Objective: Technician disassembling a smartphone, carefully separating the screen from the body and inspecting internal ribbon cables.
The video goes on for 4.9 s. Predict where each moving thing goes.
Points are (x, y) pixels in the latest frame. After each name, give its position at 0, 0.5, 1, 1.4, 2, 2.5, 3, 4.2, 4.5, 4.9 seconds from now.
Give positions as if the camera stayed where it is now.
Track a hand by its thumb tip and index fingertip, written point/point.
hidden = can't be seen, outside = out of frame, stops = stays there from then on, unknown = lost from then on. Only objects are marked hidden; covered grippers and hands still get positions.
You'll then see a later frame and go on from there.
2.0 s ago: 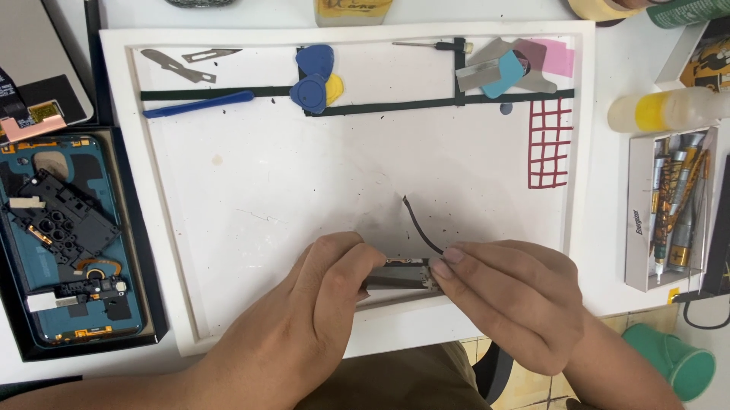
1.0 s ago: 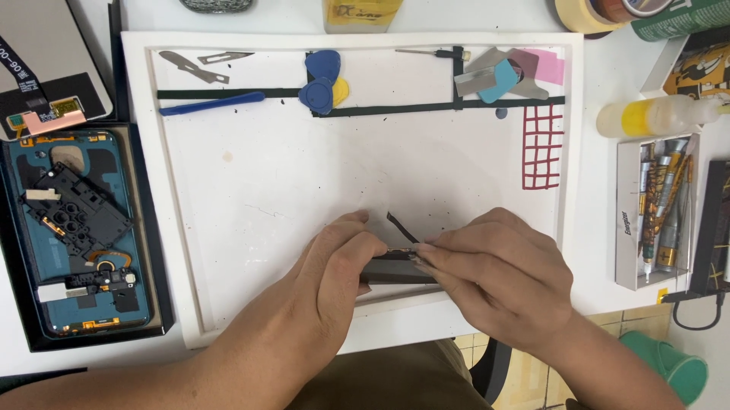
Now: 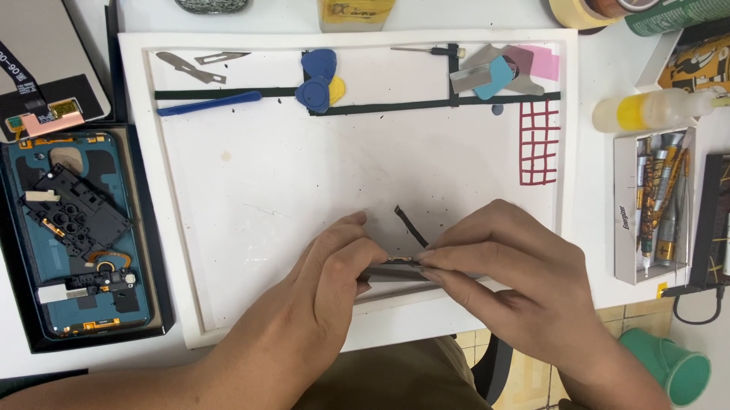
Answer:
black smartphone frame with screen: (401, 271) (399, 271) (394, 267) (391, 267) (393, 269) (395, 276) (434, 293) (450, 301) stops
double-edge steel razor blade: (420, 264) (425, 271) (417, 265) (410, 264) (401, 266) (401, 273) (442, 294) (445, 301) (446, 305) (442, 307)
left hand: (356, 274)/(381, 257) (349, 278)/(378, 249) (351, 286)/(380, 249) (355, 290)/(377, 251) (356, 288)/(376, 250) (360, 293)/(377, 261) (433, 336)/(449, 294) (439, 313)/(450, 303) (441, 318)/(446, 305) (441, 320)/(450, 306)
right hand: (429, 269)/(423, 259) (443, 260)/(437, 256) (429, 253)/(427, 255) (426, 250)/(418, 254) (416, 254)/(411, 259) (421, 261)/(412, 257) (455, 285)/(461, 275) (447, 294)/(466, 290) (445, 298)/(466, 292) (441, 300)/(465, 294)

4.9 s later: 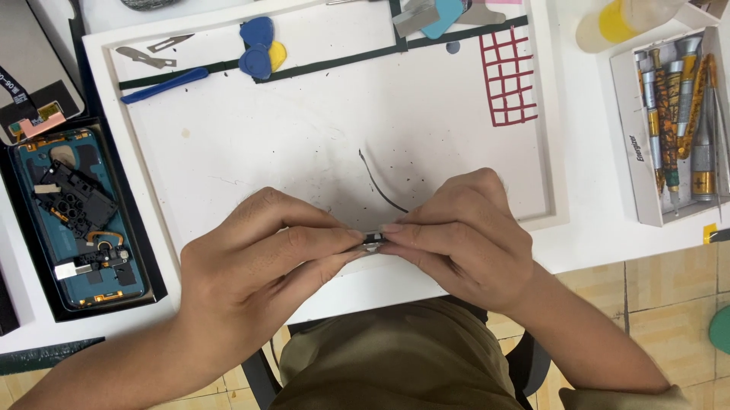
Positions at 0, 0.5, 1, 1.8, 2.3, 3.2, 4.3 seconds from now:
right hand: (378, 243)/(390, 229) (391, 253)/(430, 254) (394, 255)/(435, 257) (393, 259)/(430, 265) (383, 244)/(413, 241) (418, 250)/(406, 250) (410, 243)/(402, 257)

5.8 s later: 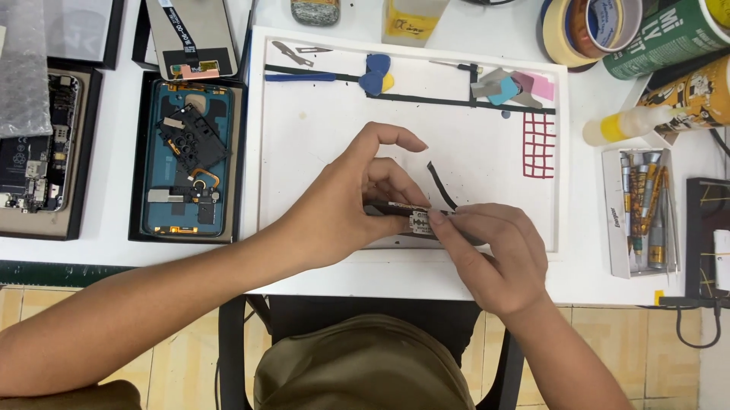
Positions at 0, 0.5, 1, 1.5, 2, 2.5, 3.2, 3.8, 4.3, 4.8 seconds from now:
black smartphone frame with screen: (411, 220) (406, 219) (409, 214) (411, 226) (441, 232) (454, 226) (441, 199) (441, 186) stops
double-edge steel razor blade: (422, 222) (417, 221) (416, 216) (423, 229) hidden hidden (467, 191) (468, 180) (461, 194) (461, 193)
left hand: (412, 226)/(420, 155) (409, 226)/(392, 175) (413, 219)/(390, 177) (413, 233)/(404, 206) (438, 235)/(443, 223) (447, 227)/(451, 215) (410, 212)/(431, 161) (406, 185)/(429, 153) (395, 180)/(424, 159) (397, 182)/(421, 162)
right hand: (441, 215)/(442, 212) (432, 206)/(434, 216) (436, 204)/(430, 209) (440, 222)/(437, 223) (444, 227)/(468, 215) (464, 222)/(466, 211) (494, 190)/(477, 184) (479, 182)/(488, 167) (475, 190)/(473, 184) (467, 190)/(472, 185)

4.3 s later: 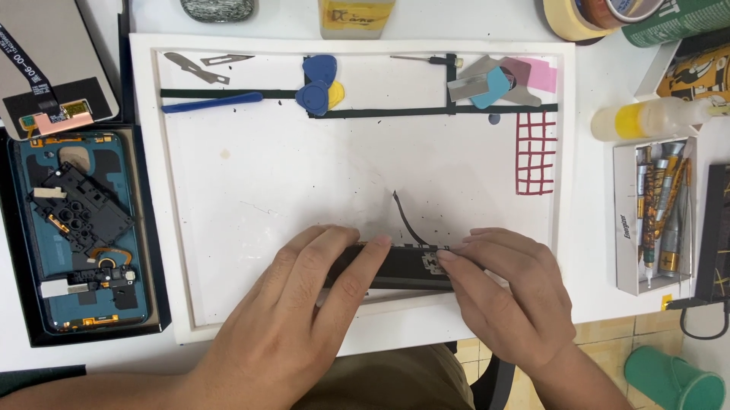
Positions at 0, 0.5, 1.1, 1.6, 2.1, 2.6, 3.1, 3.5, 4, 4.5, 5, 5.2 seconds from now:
black smartphone frame with screen: (401, 266) (402, 266) (404, 268) (412, 269) (417, 268) (419, 270) (421, 270) (421, 273) (417, 284) (429, 289) (438, 291) (442, 294)
double-edge steel razor blade: (436, 263) (435, 262) (427, 264) (436, 262) (442, 266) hidden hidden hidden (433, 291) (449, 299) (457, 304) (458, 308)
left hand: (341, 276)/(379, 238) (344, 274)/(376, 240) (354, 280)/(381, 244) (362, 285)/(385, 244) (367, 292)/(390, 252) (373, 300)/(391, 254) (377, 313)/(391, 259) (369, 310)/(392, 287) (351, 290)/(396, 300) (360, 295)/(400, 302) (362, 298)/(409, 305) (369, 305)/(415, 309)
right hand: (453, 254)/(449, 252) (443, 253)/(448, 254) (444, 256)/(440, 255) (442, 256)/(445, 255) (448, 266)/(448, 264) (447, 268)/(445, 266) (452, 273)/(448, 273) (449, 278)/(444, 278) (446, 291)/(439, 287) (456, 296)/(457, 295) (472, 303)/(468, 303) (471, 305)/(469, 306)

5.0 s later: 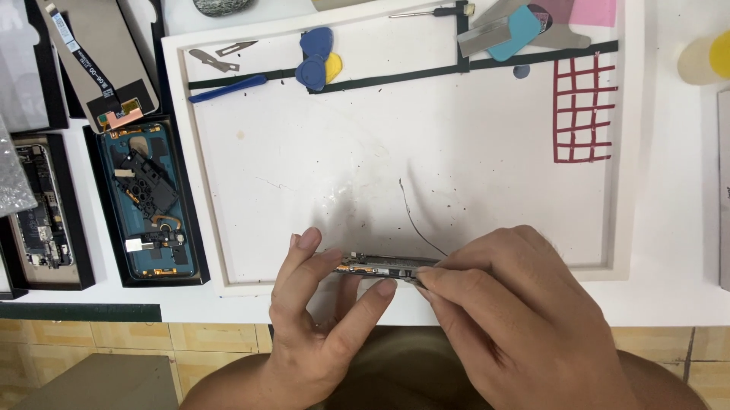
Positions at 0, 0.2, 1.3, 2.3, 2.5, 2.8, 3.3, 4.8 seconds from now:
black smartphone frame with screen: (411, 269) (412, 272) (411, 277) (412, 269) (412, 269) (409, 278) (394, 314) (413, 286)
double-edge steel razor blade: (416, 282) (415, 286) (412, 290) (413, 284) (413, 284) (444, 291) (387, 43) (382, 59)
left hand: (349, 272)/(381, 281) (349, 278)/(384, 285) (365, 286)/(378, 287) (382, 264)/(388, 276) (373, 264)/(389, 275) (358, 262)/(388, 268) (358, 310)/(369, 309) (374, 274)/(390, 286)
right hand: (433, 283)/(429, 282) (433, 285)/(429, 286) (429, 288)/(425, 289) (430, 271)/(424, 278) (430, 274)/(423, 272) (458, 302)/(449, 300) (359, 75)/(368, 69) (435, 308)/(412, 303)

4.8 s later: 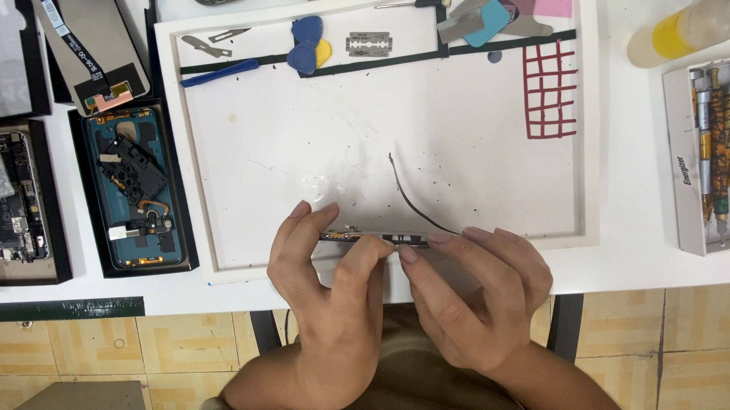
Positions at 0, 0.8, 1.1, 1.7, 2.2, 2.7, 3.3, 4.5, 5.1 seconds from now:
black smartphone frame with screen: (405, 240) (404, 242) (406, 250) (393, 271) (397, 273) (405, 233) (400, 227) (400, 231) (397, 232)
thin pink plastic pry card: (542, 7) (542, 7) (542, 7) (533, 2) (585, 33) (457, 282) (425, 258) (413, 249) (414, 246)
left hand: (367, 236)/(384, 241) (384, 232)/(384, 241) (387, 247)/(386, 246) (368, 274)/(374, 266) (370, 272)/(376, 268) (360, 224)/(380, 232) (355, 227)/(379, 223) (357, 227)/(380, 230) (357, 229)/(380, 229)
right hand: (426, 258)/(404, 254) (448, 261)/(449, 257) (699, 146)/(701, 121) (550, 5)/(561, 1) (615, 70)/(631, 64) (462, 279)/(488, 285) (425, 260)/(423, 263) (412, 243)/(410, 255) (425, 253)/(414, 243)

